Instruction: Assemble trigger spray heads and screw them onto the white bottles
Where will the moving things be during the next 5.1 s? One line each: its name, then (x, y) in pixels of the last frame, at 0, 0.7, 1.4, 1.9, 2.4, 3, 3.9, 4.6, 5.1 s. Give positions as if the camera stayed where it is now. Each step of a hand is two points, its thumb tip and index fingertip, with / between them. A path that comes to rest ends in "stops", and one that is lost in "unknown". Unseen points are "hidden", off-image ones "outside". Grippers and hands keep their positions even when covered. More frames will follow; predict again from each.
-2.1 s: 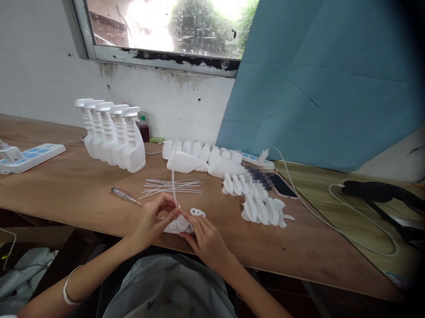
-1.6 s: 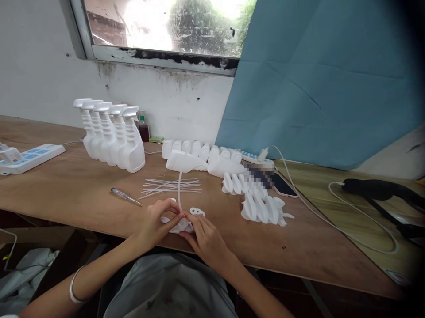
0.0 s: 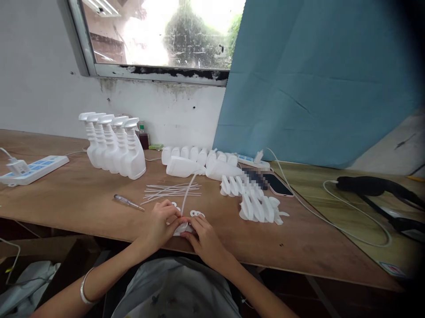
white trigger spray head: (182, 228) (225, 204) (258, 204) (255, 204) (238, 204) (219, 217) (224, 224) (222, 223) (220, 228)
thin white dip tube: (190, 185) (210, 179) (220, 174) (208, 177) (211, 198) hidden hidden hidden hidden
white plastic bottle: (183, 167) (183, 167) (150, 163) (131, 166) (156, 187) (160, 200) stops
left hand: (186, 216)/(181, 222) (176, 176)/(173, 163) (133, 165)/(134, 166) (109, 170)/(113, 172) (131, 180)/(136, 178) (136, 188)/(141, 191) (137, 193)/(141, 185) stops
right hand: (184, 232)/(182, 229) (223, 204)/(228, 202) (257, 196)/(262, 190) (251, 199)/(257, 191) (234, 206)/(237, 196) (214, 222)/(215, 210) (217, 213)/(220, 210) (213, 213)/(218, 208) (210, 216)/(213, 217)

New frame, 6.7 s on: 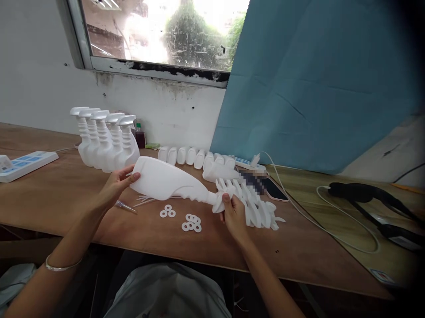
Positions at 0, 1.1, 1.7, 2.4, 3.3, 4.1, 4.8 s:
white trigger spray head: (221, 202) (211, 210) (206, 206) (43, 118) (50, 118) stops
white plastic bottle: (166, 181) (154, 197) (159, 186) (59, 160) (68, 158) stops
white trigger spray head: (245, 213) (245, 213) (245, 213) (245, 213) (240, 207) (204, 191) (188, 188)
white ring washer: (163, 214) (163, 214) (163, 214) (163, 214) (163, 214) (164, 209) (187, 185)
left hand: (140, 175)/(145, 165) (192, 200)/(206, 196) (155, 199)/(164, 184) (70, 161)/(57, 158) unknown
right hand: (224, 193)/(221, 207) (210, 200)/(209, 215) (215, 199)/(208, 214) (200, 206)/(199, 211) (235, 210)/(232, 201) (206, 194)/(205, 191) (190, 187)/(189, 185)

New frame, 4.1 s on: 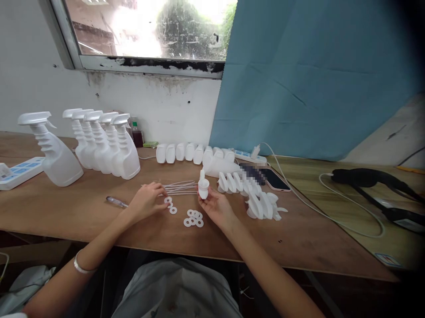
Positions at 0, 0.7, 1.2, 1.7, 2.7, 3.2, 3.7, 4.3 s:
white trigger spray head: (203, 185) (188, 183) (189, 184) (185, 183) (185, 187) (184, 183) (184, 182) (178, 176)
white ring washer: (164, 206) (186, 180) (188, 181) (185, 180) (187, 184) (186, 179) (186, 180) (179, 173)
left hand: (169, 201)/(167, 198) (187, 179)/(188, 178) (188, 182)/(187, 180) (188, 186)/(183, 182) (188, 193)/(185, 189) (187, 190)/(184, 184) (187, 188)/(185, 182) (182, 179)/(180, 173)
right hand: (205, 188)/(205, 185) (189, 182)/(188, 180) (192, 179)/(189, 181) (188, 189)/(187, 174) (189, 195)/(185, 190) (189, 188)/(185, 182) (192, 188)/(190, 178) (190, 193)/(190, 193)

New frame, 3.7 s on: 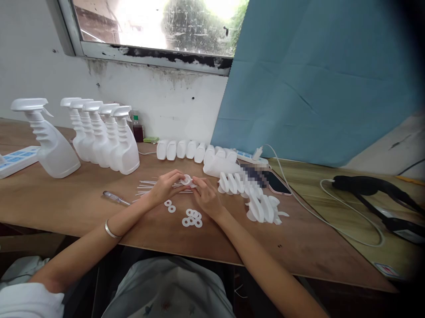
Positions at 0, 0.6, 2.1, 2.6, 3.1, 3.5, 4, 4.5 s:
white trigger spray head: (185, 181) (179, 174) (186, 189) (186, 189) (185, 191) (186, 190) (190, 180) (199, 179)
white ring washer: (187, 178) (180, 171) hidden hidden hidden hidden hidden hidden
thin white dip tube: hidden hidden (212, 156) (210, 155) (209, 159) (208, 156) (187, 138) (185, 144)
left hand: (188, 187)/(186, 181) (183, 177)/(181, 171) (190, 195)/(188, 189) (190, 195)/(188, 189) (190, 195)/(186, 190) (191, 192)/(186, 187) (172, 159)/(173, 149) (161, 151)/(155, 143)
right hand: (193, 187)/(191, 177) (190, 192)/(190, 192) (190, 179)/(193, 182) (190, 180)/(193, 182) (190, 183)/(190, 187) (188, 182)/(190, 181) (195, 176)/(197, 175) unknown

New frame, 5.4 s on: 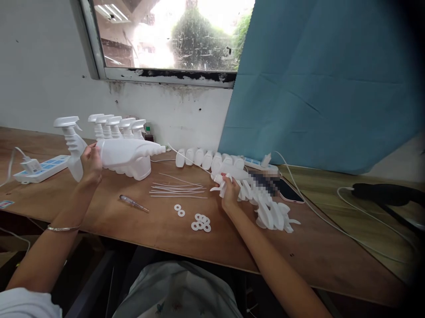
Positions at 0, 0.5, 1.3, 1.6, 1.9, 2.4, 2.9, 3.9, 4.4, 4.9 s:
white trigger spray head: (221, 185) (220, 184) (213, 183) (212, 183) (212, 188) (209, 189) (209, 190) (205, 198) (202, 198) (200, 189)
thin white dip tube: (189, 160) (188, 164) (203, 180) hidden hidden hidden hidden hidden hidden hidden
white plastic bottle: (125, 152) (128, 154) (168, 168) (171, 172) (171, 172) (171, 172) (171, 172) (170, 174) (168, 173) (165, 170)
left hand: (98, 149)/(100, 143) (101, 152)/(104, 147) (147, 154)/(149, 155) (154, 161)/(158, 161) (154, 162)/(157, 160) (152, 161)/(155, 159) (152, 162)/(155, 159) (153, 162)/(155, 157) (149, 160)/(151, 158) (146, 160)/(149, 159)
right hand: (224, 176)/(222, 173) (222, 177)/(220, 174) (214, 176)/(214, 175) (205, 187)/(210, 178) (206, 183)/(209, 179) (203, 185)/(207, 179) (203, 185)/(208, 178) (197, 194)/(201, 186) (204, 182)/(199, 185) (202, 189)/(202, 183)

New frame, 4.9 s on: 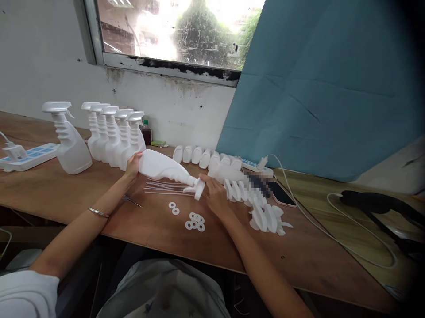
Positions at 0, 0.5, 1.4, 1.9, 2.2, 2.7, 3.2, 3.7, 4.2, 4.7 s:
white trigger spray head: (197, 187) (198, 186) (199, 184) (198, 183) (115, 116) (71, 113) stops
white plastic bottle: (161, 166) (162, 164) (146, 171) (149, 172) (97, 154) (84, 155) stops
white trigger spray head: (228, 189) (228, 189) (228, 189) (228, 189) (228, 189) (228, 189) (230, 187) (206, 180) (189, 190) (189, 190)
white ring washer: (172, 206) (172, 206) (172, 206) (172, 206) (172, 206) (172, 206) (172, 206) (173, 205) (182, 188) (187, 187)
left hand: (142, 154)/(145, 153) (141, 152)/(143, 152) (189, 183)/(192, 177) (144, 185)/(155, 175) (101, 169)/(87, 153) (85, 163)/(71, 155) (83, 181)/(65, 187) (171, 208)/(176, 206) (182, 190)/(182, 188) (186, 198)/(188, 185)

